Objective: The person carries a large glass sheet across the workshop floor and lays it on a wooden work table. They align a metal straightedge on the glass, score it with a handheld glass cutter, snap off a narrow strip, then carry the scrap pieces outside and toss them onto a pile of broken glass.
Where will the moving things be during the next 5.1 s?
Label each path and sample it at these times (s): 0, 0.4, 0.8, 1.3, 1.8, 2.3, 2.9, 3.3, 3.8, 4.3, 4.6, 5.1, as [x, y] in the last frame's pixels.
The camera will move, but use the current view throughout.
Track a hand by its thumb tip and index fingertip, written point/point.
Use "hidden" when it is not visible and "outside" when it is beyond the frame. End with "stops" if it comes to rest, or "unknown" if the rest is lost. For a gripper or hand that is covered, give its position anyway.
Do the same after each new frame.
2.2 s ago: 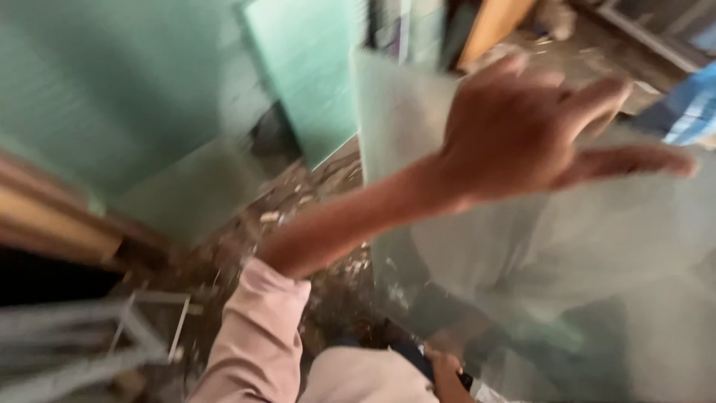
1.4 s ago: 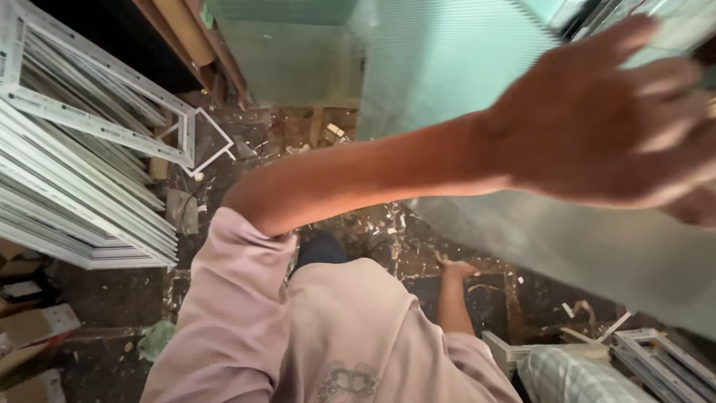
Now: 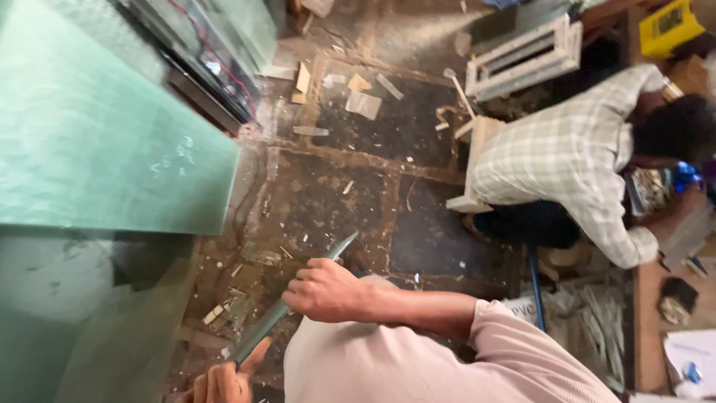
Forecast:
frosted grey-green glass sheet: [274, 317] [287, 313] [296, 309] [300, 300] [303, 291] [320, 286] [340, 284] [342, 285] [349, 278] [373, 217] [376, 167] [368, 34]
left hand: [261, 338]/[230, 382] [294, 331]/[265, 373] [313, 323]/[282, 364] [324, 315]/[291, 349] [325, 310]/[293, 341] [305, 329]/[291, 317] [316, 332]/[317, 319] [320, 328]/[321, 318] [332, 317]/[329, 308] [338, 259]/[338, 248] [342, 208]/[340, 197] [348, 67]/[342, 63]
right hand: [298, 303]/[304, 300] [327, 305]/[331, 303] [346, 301]/[349, 300] [357, 296]/[356, 294] [361, 292]/[358, 291] [372, 293]/[369, 289] [389, 297]/[386, 292] [391, 297]/[389, 292] [395, 284]/[398, 280] [420, 220]/[427, 218] [419, 170]/[424, 164] [398, 31]/[409, 19]

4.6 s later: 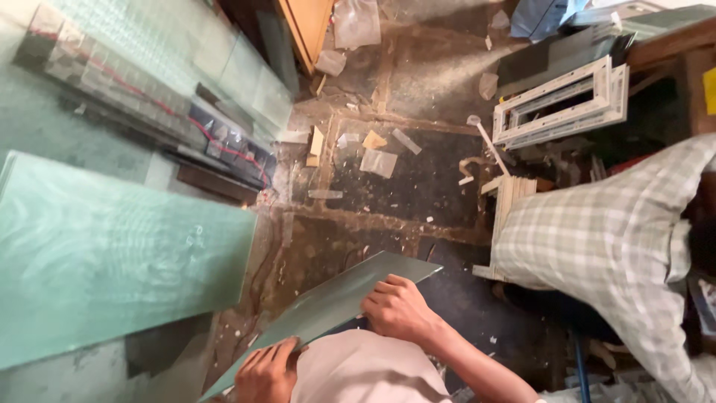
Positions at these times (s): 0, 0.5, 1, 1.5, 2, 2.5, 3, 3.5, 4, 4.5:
frosted grey-green glass sheet: [330, 306] [318, 161] [334, 1] outside outside outside outside outside outside outside
left hand: [297, 349]/[293, 339] [298, 198]/[291, 195] [320, 33]/[318, 25] outside outside outside outside outside outside outside
right hand: [373, 314]/[376, 311] [348, 156]/[359, 144] outside outside outside outside outside outside outside outside

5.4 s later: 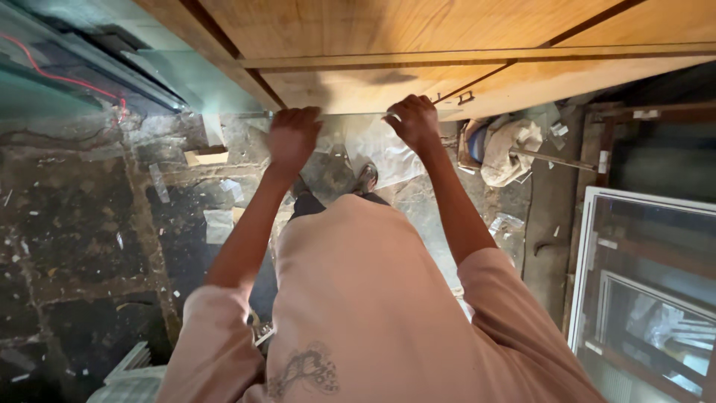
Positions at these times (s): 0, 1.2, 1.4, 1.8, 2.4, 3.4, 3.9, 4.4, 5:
frosted grey-green glass sheet: [347, 140] [347, 130] [342, 130] [339, 129] [341, 125] [318, 110] stops
left hand: [329, 114]/[326, 98] [243, 70]/[236, 73] [244, 71]/[235, 79] [243, 66]/[234, 75] [243, 62]/[234, 67] [260, 281]/[263, 282] [175, 285]/[192, 287] [231, 282]/[232, 266] [281, 245]/[286, 237]
right hand: [373, 112]/[381, 106] [453, 57]/[461, 57] [451, 55]/[461, 59] [445, 57]/[457, 60] [440, 52]/[457, 54] [364, 197]/[368, 204] [274, 208]/[282, 209] [312, 211]/[322, 204] [304, 122]/[306, 115]

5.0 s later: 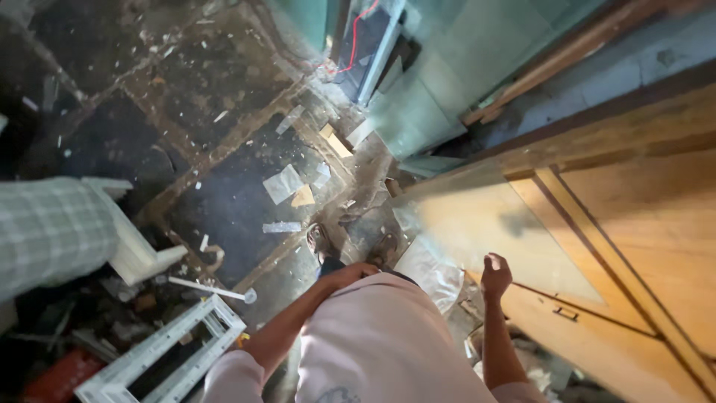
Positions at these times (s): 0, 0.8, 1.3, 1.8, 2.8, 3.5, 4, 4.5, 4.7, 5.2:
left hand: [381, 283]/[388, 283] [377, 262]/[382, 255] [361, 269]/[370, 260] [315, 254]/[314, 253] [367, 230]/[357, 236] [243, 191]/[253, 202] [214, 146]/[224, 154] [162, 57]/[173, 67] [143, 21]/[154, 31] outside
right hand: [486, 241]/[489, 238] [426, 232]/[421, 232] [407, 244]/[404, 241] [465, 232]/[477, 229] [416, 274]/[438, 263] [350, 171]/[357, 169] outside outside outside outside

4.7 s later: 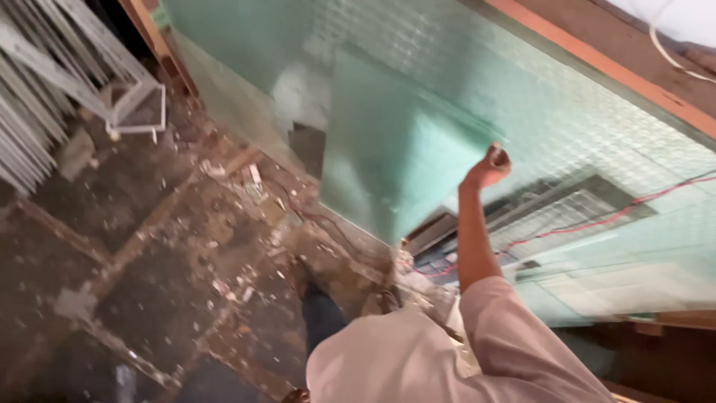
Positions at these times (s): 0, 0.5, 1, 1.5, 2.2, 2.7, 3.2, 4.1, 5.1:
frosted green glass sheet with chalk numbers: [397, 151] [397, 151] [397, 151] [397, 151] [395, 172] [394, 196] [389, 208] [405, 214] [197, 123]
left hand: [304, 348]/[310, 350] [171, 273]/[181, 274] [283, 161]/[287, 167] [345, 77]/[335, 53] [339, 95]/[332, 83] [332, 128]/[333, 120] [331, 140]/[332, 134] [326, 147]/[320, 143] [13, 208]/outside
right hand: [502, 132]/[509, 144] [511, 139]/[515, 156] [502, 143]/[515, 156] [487, 147]/[506, 153] [481, 175]/[498, 173] [469, 212]/[491, 201] [431, 208]/[440, 206] [445, 222]/[447, 214] [273, 89]/[266, 84]

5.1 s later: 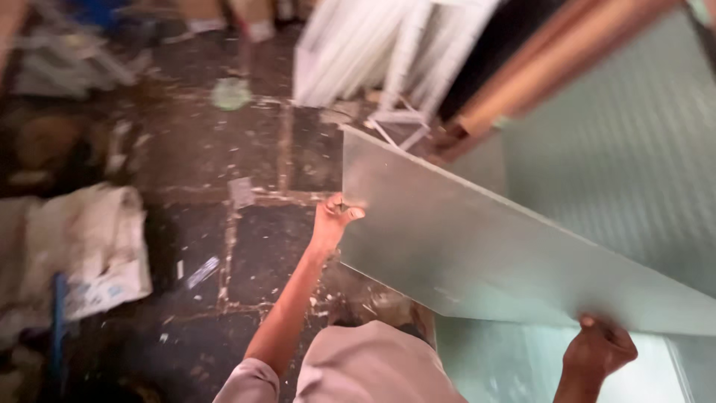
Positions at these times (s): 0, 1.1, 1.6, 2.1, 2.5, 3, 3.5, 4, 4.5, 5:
frosted green glass sheet with chalk numbers: [481, 246] [220, 77] [202, 82] [198, 95] [193, 96] [184, 92] [171, 79] [169, 59] [160, 48] [156, 77]
left hand: [364, 214]/[360, 201] [107, 40]/[106, 36] [140, 31]/[143, 28] [150, 43]/[155, 39] [149, 41]/[149, 39] [143, 36]/[148, 28] [155, 68]/[154, 73] [188, 95]/[186, 97] [167, 97]/[168, 96] [141, 118]/[136, 116]
right hand: [585, 320]/[587, 314] [297, 106]/[305, 101] [237, 106]/[255, 98] [237, 124]/[250, 122] [234, 130]/[239, 125] [226, 131]/[233, 130] [210, 139]/[216, 132] [202, 157]/[202, 146] [219, 129]/[212, 120] [168, 35]/[144, 18]

